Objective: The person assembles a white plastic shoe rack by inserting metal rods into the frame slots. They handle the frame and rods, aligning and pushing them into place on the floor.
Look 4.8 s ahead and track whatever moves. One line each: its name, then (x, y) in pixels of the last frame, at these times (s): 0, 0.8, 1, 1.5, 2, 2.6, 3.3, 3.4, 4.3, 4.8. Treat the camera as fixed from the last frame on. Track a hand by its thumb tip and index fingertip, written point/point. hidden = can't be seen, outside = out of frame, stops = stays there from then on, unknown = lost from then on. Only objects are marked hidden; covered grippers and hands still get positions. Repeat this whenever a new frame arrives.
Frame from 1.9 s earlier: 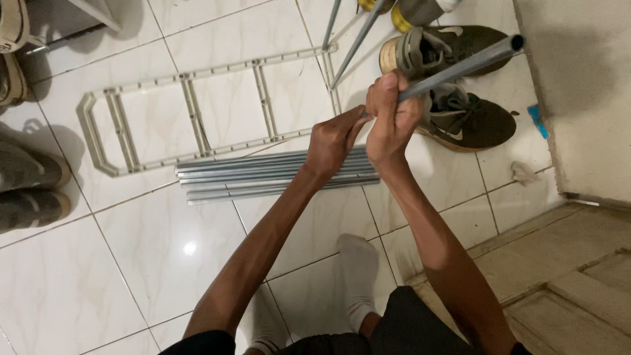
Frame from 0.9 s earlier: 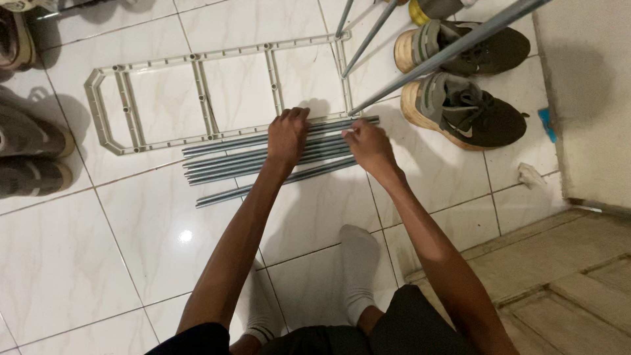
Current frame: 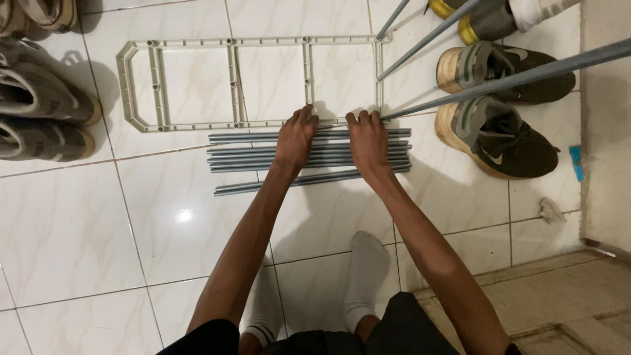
white plastic rack side frame: (252, 84) (253, 82) (253, 85) (254, 96) (256, 92) (273, 73) (278, 67) (280, 62) (298, 54) (299, 51)
gray metal rod: (498, 85) (490, 59) (485, 59) (464, 59) (484, 63) (537, 74) (500, 76) (499, 80) (494, 84) (513, 83)
gray metal rod: (426, 40) (419, 39) (418, 39) (414, 42) (431, 42) (481, 51) (469, 61) (472, 66) (470, 81) (491, 73)
gray metal rod: (392, 19) (395, 16) (395, 15) (393, 18) (408, 19) (459, 27) (457, 41) (456, 46) (458, 69) (473, 64)
left hand: (306, 130)/(312, 119) (302, 134)/(310, 120) (304, 135)/(311, 121) (306, 140)/(315, 127) (306, 143)/(316, 130) (321, 137)/(331, 125) (334, 134)/(350, 122) (338, 131)/(352, 119) (335, 117)/(355, 102) (335, 122)/(352, 109)
right hand: (357, 128)/(352, 119) (355, 127)/(352, 118) (355, 129)/(352, 121) (359, 134)/(357, 124) (359, 141)/(361, 133) (371, 150)/(374, 139) (378, 146)/(382, 137) (381, 144)/(384, 134) (378, 142)/(383, 129) (373, 146)/(377, 135)

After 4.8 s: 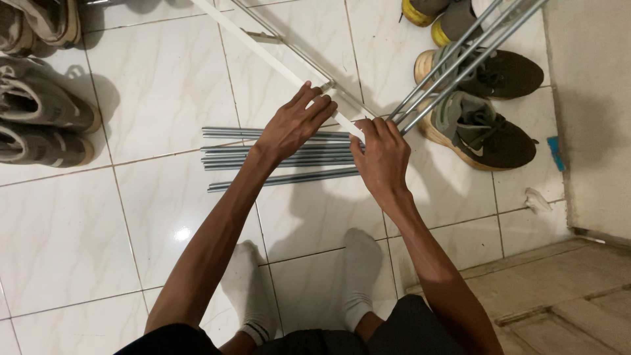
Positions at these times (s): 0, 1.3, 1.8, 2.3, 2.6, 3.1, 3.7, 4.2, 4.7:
white plastic rack side frame: (281, 51) (244, 41) (219, 28) (215, 39) (207, 41) (191, 56) (173, 75) (184, 76) (179, 97)
gray metal rod: (473, 66) (425, 42) (404, 27) (370, 49) (369, 60) (343, 70) (301, 83) (310, 81) (291, 98)
gray metal rod: (456, 61) hidden (393, 55) hidden hidden hidden (315, 99) (318, 95) (303, 114)
gray metal rod: (444, 57) hidden hidden hidden hidden hidden (341, 107) (343, 104) hidden
left hand: (319, 117)/(334, 104) (250, 81)/(270, 62) (236, 86)/(241, 58) (249, 107)/(251, 73) (295, 135)/(279, 115) (262, 141)/(249, 113) (205, 143)/(213, 116) (219, 145)/(226, 125) (225, 175)/(231, 160)
right hand: (356, 136)/(358, 125) (291, 114)/(297, 104) (244, 97)/(255, 83) (276, 121)/(274, 98) (322, 104)/(317, 92) (295, 108)/(293, 100) (270, 114)/(263, 105) (280, 114)/(271, 105) (266, 120)/(257, 113)

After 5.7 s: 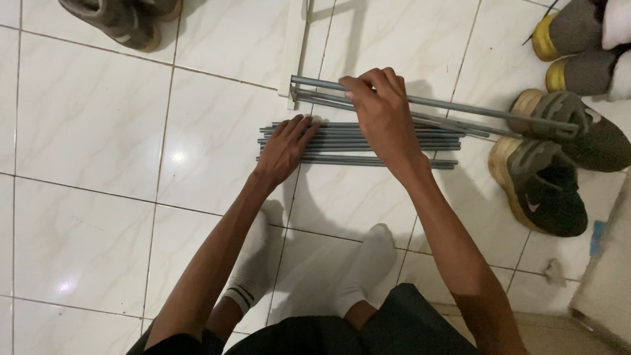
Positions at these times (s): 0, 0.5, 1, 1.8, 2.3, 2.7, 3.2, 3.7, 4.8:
white plastic rack side frame: (296, 41) (338, 54) stops
gray metal rod: (434, 103) (407, 99) stops
bunch of gray metal rods: (357, 141) (351, 144) (350, 147) (358, 150) (359, 151) (361, 152) (369, 133) stops
left hand: (297, 143)/(314, 121) (324, 136)/(338, 113) (328, 130)/(345, 113) (335, 122)/(351, 108) (319, 120)/(337, 105) (325, 132)/(344, 119) (397, 116)/(423, 102) (425, 31)/(447, 3) outside
right hand: (350, 94)/(343, 84) (356, 142)/(364, 137) (362, 158)/(370, 129) (370, 164)/(381, 137) (374, 167)/(384, 139) (379, 158)/(389, 150) (443, 120)/(458, 108) (475, 80)/(492, 65) outside

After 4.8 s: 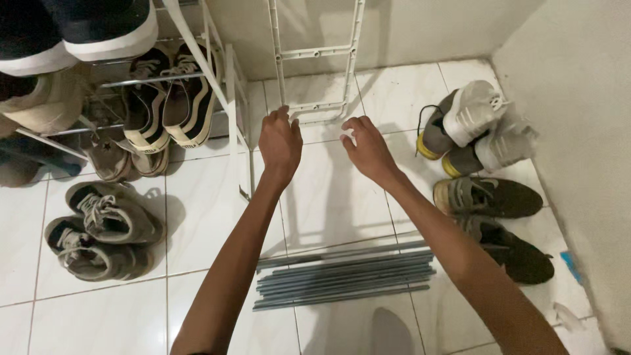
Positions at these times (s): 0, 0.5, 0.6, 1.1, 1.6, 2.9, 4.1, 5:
white plastic rack side frame: (314, 49) (321, 50) (321, 52) (322, 62) (344, 70) (390, 165) (411, 149) (437, 165)
left hand: (294, 122)/(287, 109) (287, 107)/(276, 93) (289, 105)/(276, 89) (291, 108)/(285, 98) (301, 118)/(298, 109) (350, 153)/(366, 140) (380, 143)/(398, 131) (445, 228)/(452, 219)
right hand: (343, 137)/(345, 131) (345, 105)/(354, 95) (342, 105)/(351, 96) (339, 112)/(348, 104) (347, 130)/(356, 120) (385, 163)/(393, 159) (453, 187)/(459, 177) (453, 189)/(448, 177)

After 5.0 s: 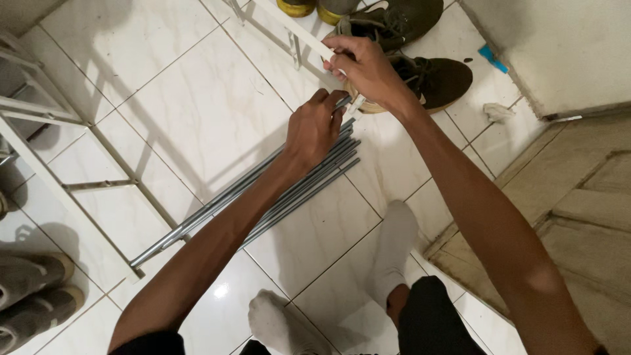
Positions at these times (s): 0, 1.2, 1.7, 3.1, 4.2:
white plastic rack side frame: (291, 35) (293, 48) (288, 48) (283, 49) (291, 56)
gray metal rod: (242, 182) (237, 178) (230, 175) (225, 170) (203, 172)
left hand: (341, 112)/(345, 96) (330, 110)/(336, 97) (323, 106)/(326, 92) (319, 103)/(317, 94) (316, 127)/(321, 109)
right hand: (333, 57)/(323, 42) (319, 62)/(308, 44) (341, 86)/(327, 65) (333, 101)/(325, 70) (334, 104)/(332, 71)

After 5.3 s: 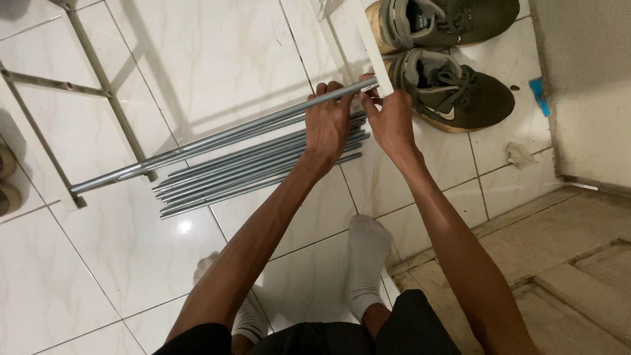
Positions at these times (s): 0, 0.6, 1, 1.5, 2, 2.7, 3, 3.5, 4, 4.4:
white plastic rack side frame: (353, 35) (351, 38) (353, 39) (347, 38) (350, 37) (348, 49) (348, 50) (347, 46) (345, 41) (361, 30)
left hand: (344, 105)/(353, 85) (345, 102)/(351, 86) (350, 97)/(353, 89) (349, 94)/(351, 83) (332, 118)/(334, 101) (335, 110)/(335, 101) (338, 108)/(335, 102) (337, 101)/(333, 96) (330, 114)/(329, 108) (324, 122)/(332, 102)
right hand: (363, 95)/(363, 79) (361, 93)/(365, 75) (364, 86)/(363, 69) (361, 89)/(358, 79) (357, 106)/(356, 91) (352, 106)/(353, 97) (351, 107)/(352, 103) (350, 105)/(350, 94) (348, 112)/(353, 97) (366, 110)/(372, 98)

